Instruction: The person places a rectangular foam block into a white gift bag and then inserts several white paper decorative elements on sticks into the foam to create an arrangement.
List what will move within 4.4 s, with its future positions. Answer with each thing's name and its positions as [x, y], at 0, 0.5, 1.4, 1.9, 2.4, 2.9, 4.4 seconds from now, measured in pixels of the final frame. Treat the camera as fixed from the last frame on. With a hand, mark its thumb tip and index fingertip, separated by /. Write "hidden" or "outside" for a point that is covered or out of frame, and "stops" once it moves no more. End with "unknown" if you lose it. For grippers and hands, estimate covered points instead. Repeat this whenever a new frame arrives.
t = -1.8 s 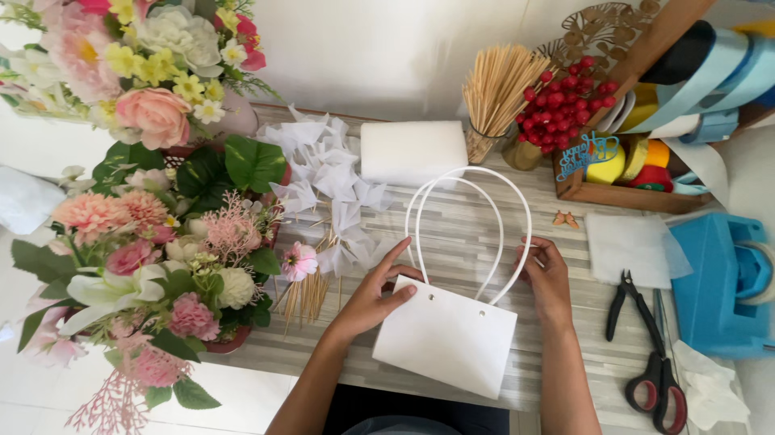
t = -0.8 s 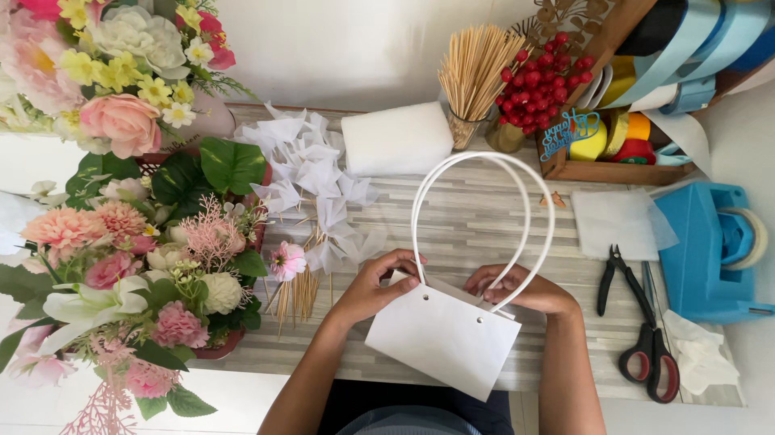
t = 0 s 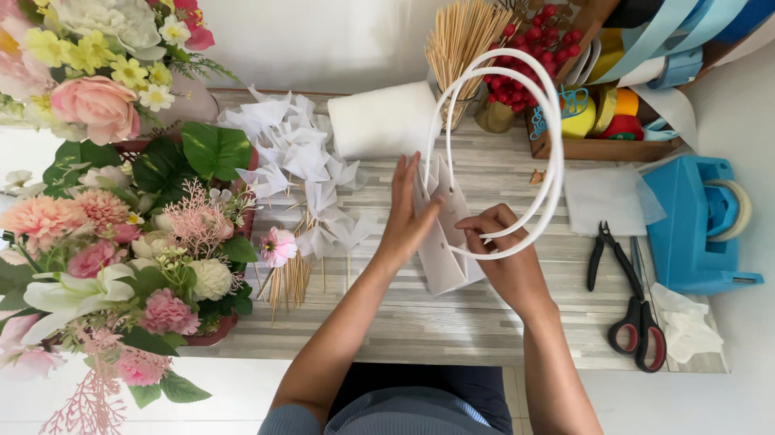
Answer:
left hand: [444, 199]/[418, 152] [426, 217]/[418, 157] [410, 223]/[420, 171] [426, 211]/[435, 192] [405, 229]/[436, 202] [409, 228]/[437, 201] [417, 235]/[402, 180]
right hand: [470, 233]/[460, 225] [466, 233]/[432, 224] [489, 232]/[474, 235] [511, 220]/[492, 203] [469, 279]/[445, 248] [448, 244]/[448, 252] [487, 227]/[484, 219]

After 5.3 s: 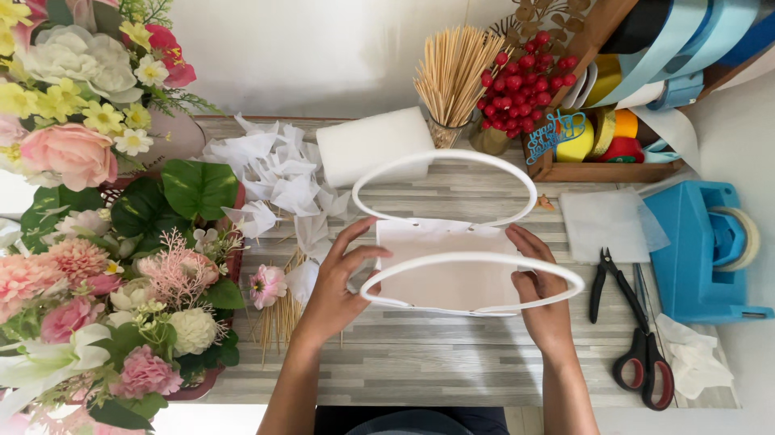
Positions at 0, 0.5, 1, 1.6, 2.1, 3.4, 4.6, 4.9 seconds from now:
white foam block: [374, 145] [374, 145] [374, 145] [377, 149] [376, 161] [615, 264] [440, 268] [435, 269]
left hand: [379, 273]/[390, 257] [373, 264]/[379, 248] [329, 195]/[319, 172] [383, 305]/[390, 303] [367, 290]/[382, 290] [402, 306]/[380, 221] [409, 316]/[386, 221] [410, 313]/[391, 220]
right hand: [518, 272]/[508, 229] [530, 248]/[514, 228] [471, 160]/[462, 163] [428, 143]/[430, 160] [433, 165]/[430, 160] [707, 308]/[733, 241] [497, 287]/[501, 236] [483, 293]/[497, 268]

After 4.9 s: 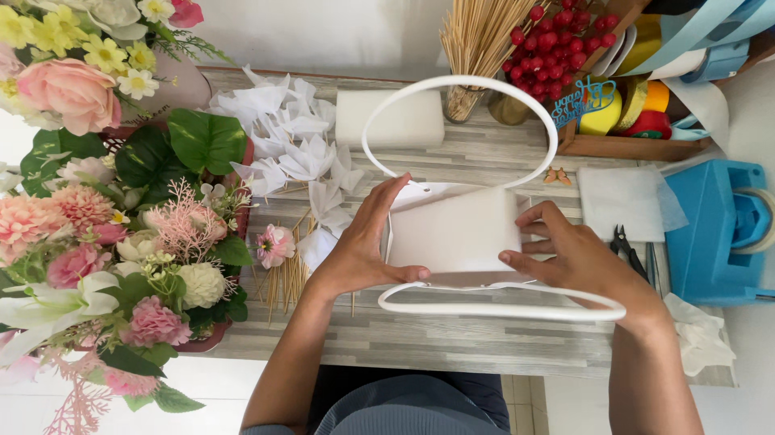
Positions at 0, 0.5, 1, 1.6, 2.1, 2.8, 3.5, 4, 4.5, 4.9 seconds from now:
white gift bag with loop handles: [458, 242] [456, 237] [456, 235] [455, 232] [434, 235] [431, 238] [438, 234] [444, 238] stops
white foam block: [454, 232] [451, 234] [449, 241] [430, 239] [430, 239] [430, 239] [430, 239] [430, 239] hidden hidden
white foam block: [390, 118] [390, 118] [390, 118] [390, 118] [390, 118] [366, 99] [636, 207] [609, 256] [468, 242] [436, 254]
left hand: [428, 273]/[412, 177] [427, 269]/[414, 178] [430, 271]/[415, 174] [423, 270]/[409, 174] [393, 275]/[379, 179] [380, 262]/[374, 172] [403, 272]/[383, 174] [413, 279]/[399, 175] [409, 285]/[399, 181] [407, 298]/[400, 180]
right hand: [504, 257]/[518, 233] [509, 246]/[506, 215] [507, 254]/[504, 250] [510, 246]/[488, 244] [445, 154]/[438, 120] [399, 144]/[389, 82] [653, 238]/[647, 178] [638, 272]/[595, 217] [500, 275]/[481, 209] [465, 299]/[458, 235]

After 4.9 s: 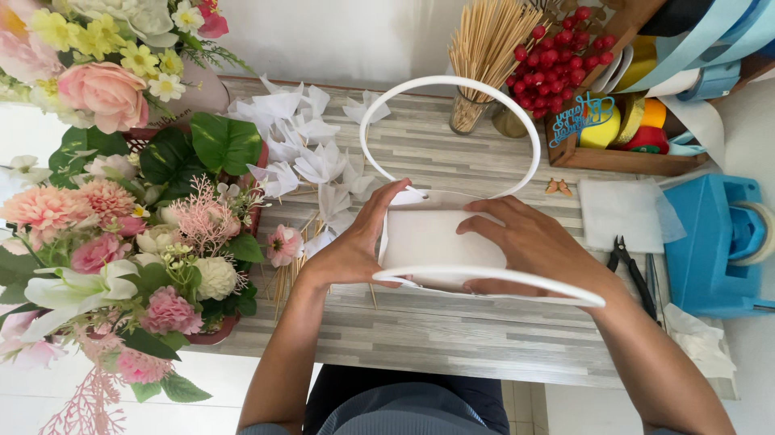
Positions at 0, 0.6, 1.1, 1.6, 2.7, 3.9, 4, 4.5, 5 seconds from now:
white gift bag with loop handles: [448, 242] [450, 241] [453, 243] [452, 222] [472, 207] [478, 205] stops
white foam block: [443, 244] [438, 244] [475, 206] stops
white paper flower on stick: [366, 109] [366, 109] [366, 109] [366, 109] [366, 109] [364, 109] [365, 109] [350, 77] [402, 254]
left hand: [413, 292]/[409, 180] [418, 243]/[415, 189] [388, 217]/[414, 197] [392, 191]/[412, 174] [405, 204]/[402, 181] [360, 141]/[360, 142] [365, 143]/[362, 142] [365, 137]/[356, 123] [401, 278]/[402, 271]
right hand: [469, 295]/[463, 235] [465, 265]/[464, 242] [525, 247]/[523, 223] [527, 216]/[522, 198] [538, 217]/[547, 200] [493, 242]/[486, 232] [498, 239]/[491, 231] [517, 252]/[511, 247] [412, 286]/[429, 299]

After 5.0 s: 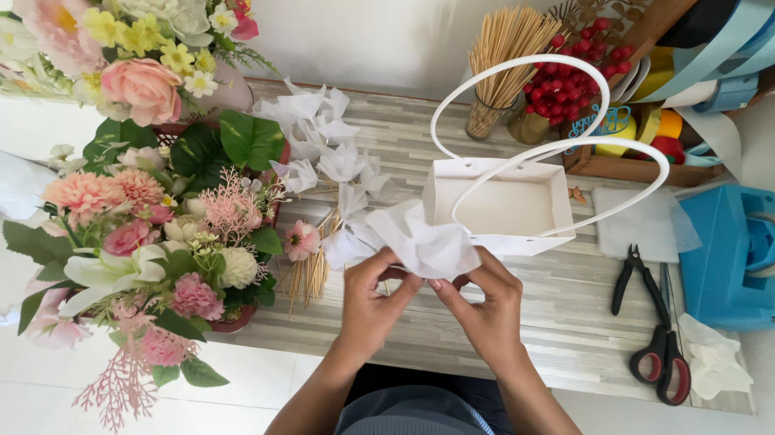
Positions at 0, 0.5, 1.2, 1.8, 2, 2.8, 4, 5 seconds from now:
white paper flower on stick: [426, 244] [490, 250] [495, 246] [387, 209] [365, 170] [421, 144] [438, 149] [437, 153]
left hand: [424, 269]/[425, 262] [467, 280]/[466, 269] [480, 272]/[478, 270] [411, 237]/[407, 238] [390, 188]/[392, 182] [423, 164]/[423, 153] [437, 169]/[440, 158] [434, 172]/[428, 165]
right hand: [434, 277]/[450, 291] [455, 272]/[464, 254] [470, 262]/[491, 218] [606, 254]/[603, 237] [629, 222]/[625, 213] [572, 215]/[574, 205] [565, 214]/[569, 205] [563, 219]/[567, 210]

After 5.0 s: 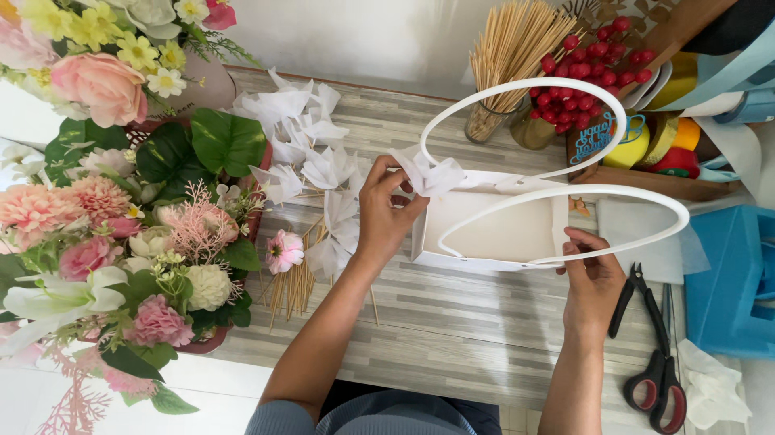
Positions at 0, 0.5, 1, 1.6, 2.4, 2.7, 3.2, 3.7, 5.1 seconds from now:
white paper flower on stick: [429, 174] [444, 175] [448, 181] [448, 181] [448, 181] [455, 172] [445, 172] [450, 185] [430, 172]
white paper flower on stick: [334, 254] [334, 254] [334, 254] [334, 254] [334, 254] [334, 254] [334, 254] [334, 254] [350, 216]
left hand: [426, 190]/[420, 182] [437, 191]/[430, 184] [430, 198]/[418, 158] [406, 198]/[417, 193] [416, 156]/[400, 144] [452, 191]/[449, 174] [438, 185]/[438, 179] [457, 207]/[449, 175] [375, 249]/[374, 261]
right hand: [565, 243]/[570, 233] [567, 244]/[571, 233] [567, 248]/[573, 236] [567, 245]/[572, 235] [547, 182]/[552, 174] [544, 184]/[554, 180] [545, 183]/[553, 181] [547, 181]/[554, 181] [642, 259]/[642, 256]

